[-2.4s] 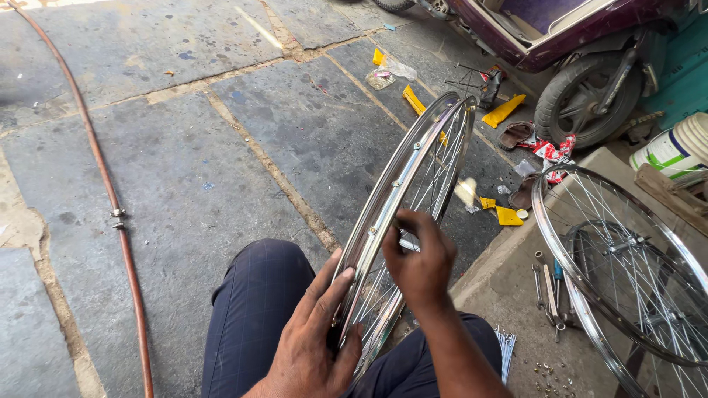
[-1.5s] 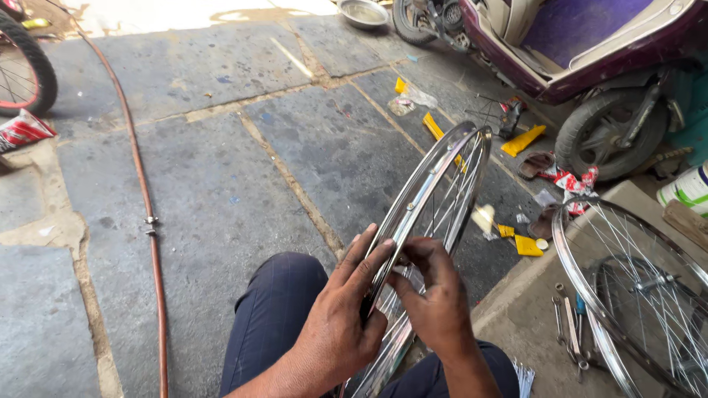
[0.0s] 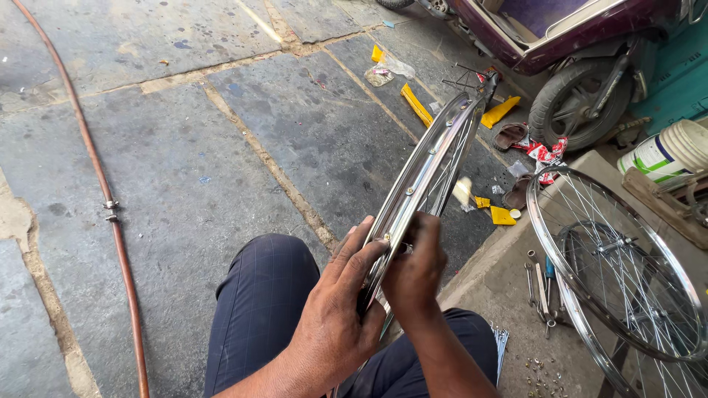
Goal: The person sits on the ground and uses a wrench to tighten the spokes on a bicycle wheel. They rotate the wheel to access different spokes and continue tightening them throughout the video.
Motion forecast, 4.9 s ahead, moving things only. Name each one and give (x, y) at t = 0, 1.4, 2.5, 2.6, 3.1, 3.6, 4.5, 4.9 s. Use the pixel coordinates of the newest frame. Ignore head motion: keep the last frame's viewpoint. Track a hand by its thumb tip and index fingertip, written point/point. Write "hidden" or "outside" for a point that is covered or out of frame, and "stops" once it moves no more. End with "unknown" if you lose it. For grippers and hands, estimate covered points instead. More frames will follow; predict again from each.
chrome spoked bicycle wheel: (418, 210) (421, 213) (416, 210) (416, 209) (428, 210) (426, 216) (433, 211) (430, 211)
small metal spoke wrench: (405, 248) (420, 249) (422, 253) (418, 253) (422, 258) (419, 256) (415, 254) (415, 245)
left hand: (371, 303)/(382, 240) (385, 295)/(388, 230) (379, 309)/(360, 219) (387, 304)/(365, 217) (392, 303)/(372, 215) (377, 331)/(388, 263) (387, 300)/(403, 239) (384, 294)/(398, 233)
right hand: (386, 229)/(408, 215) (399, 235)/(424, 226) (401, 244)/(411, 223) (394, 231)/(420, 230) (402, 248)/(413, 236) (398, 263)/(391, 252) (394, 245)/(402, 220) (402, 228)/(415, 217)

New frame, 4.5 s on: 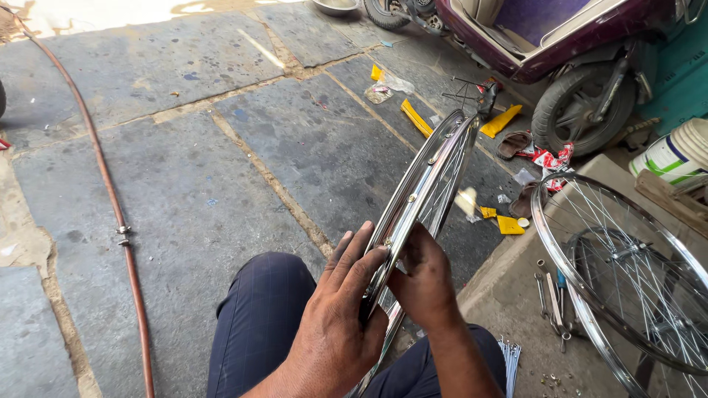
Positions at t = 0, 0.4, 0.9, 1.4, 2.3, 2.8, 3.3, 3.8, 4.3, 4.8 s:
chrome spoked bicycle wheel: (409, 221) (406, 222) (408, 217) (405, 220) (411, 234) (402, 222) (397, 223) (404, 221) (398, 226) (383, 229)
small metal spoke wrench: (399, 265) (399, 256) (402, 254) (392, 253) (395, 265) (397, 274) (395, 273) (400, 274) (394, 277) (377, 283)
left hand: (370, 313)/(381, 251) (366, 307)/(376, 245) (368, 311)/(379, 249) (362, 315)/(374, 251) (362, 328)/(372, 260) (360, 326)/(369, 257) (364, 331)/(370, 263) (365, 336)/(373, 265) (362, 334)/(367, 264) (350, 331)/(351, 260)
right hand: (378, 258)/(384, 232) (385, 240)/(398, 228) (381, 243)/(390, 223) (380, 253)/(389, 241) (399, 264)/(392, 255) (379, 273)/(392, 250) (380, 271)/(394, 253) (385, 272)/(398, 254) (379, 283)/(392, 265) (367, 290)/(380, 261)

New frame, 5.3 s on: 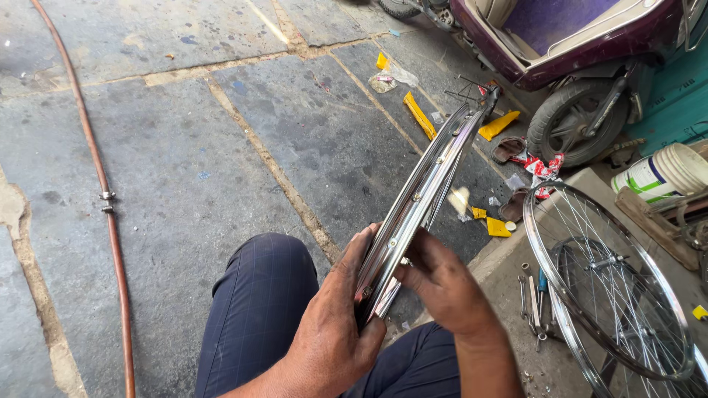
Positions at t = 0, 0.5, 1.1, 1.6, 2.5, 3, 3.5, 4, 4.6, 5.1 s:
chrome spoked bicycle wheel: (414, 216) (412, 216) (418, 212) (421, 210) (434, 232) (449, 216) (446, 210) stops
small metal spoke wrench: (405, 262) (404, 261) (419, 257) hidden hidden hidden (416, 246) (420, 244) (426, 247) (424, 249)
left hand: (375, 320)/(360, 232) (373, 326)/(359, 234) (375, 323)/(363, 231) (379, 322)/(366, 228) (374, 344)/(392, 292) (402, 299)/(424, 222) (401, 290)/(410, 231) (395, 291)/(410, 232) stops
right hand: (390, 261)/(390, 234) (396, 264)/(406, 245) (397, 249)/(409, 229) (403, 258)/(407, 236) (424, 248)/(430, 239) (427, 225)/(415, 222) (395, 234)/(406, 216) (399, 247)/(410, 218) (410, 251)/(423, 233) (408, 253)/(418, 233)

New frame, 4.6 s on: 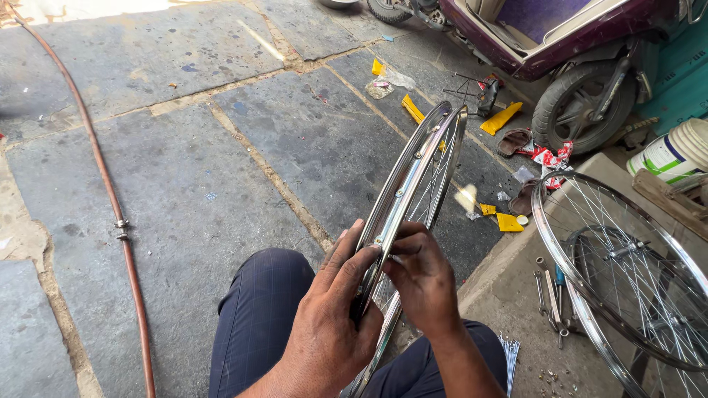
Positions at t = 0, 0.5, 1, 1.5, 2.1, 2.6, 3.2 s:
small metal spoke wrench: (395, 259) (394, 260) (394, 262) (392, 257) (394, 246) (397, 256) (394, 277)
left hand: (365, 309)/(373, 249) (363, 310)/(371, 250) (362, 307)/(370, 247) (359, 309)/(368, 251) (360, 317)/(372, 251) (359, 315)/(354, 241) (360, 344)/(363, 287)
right hand: (380, 264)/(391, 245) (378, 266)/(386, 245) (377, 270)/(388, 240) (368, 260)/(364, 223) (387, 257)/(384, 228) (376, 267)/(369, 231) (393, 270)/(400, 258)

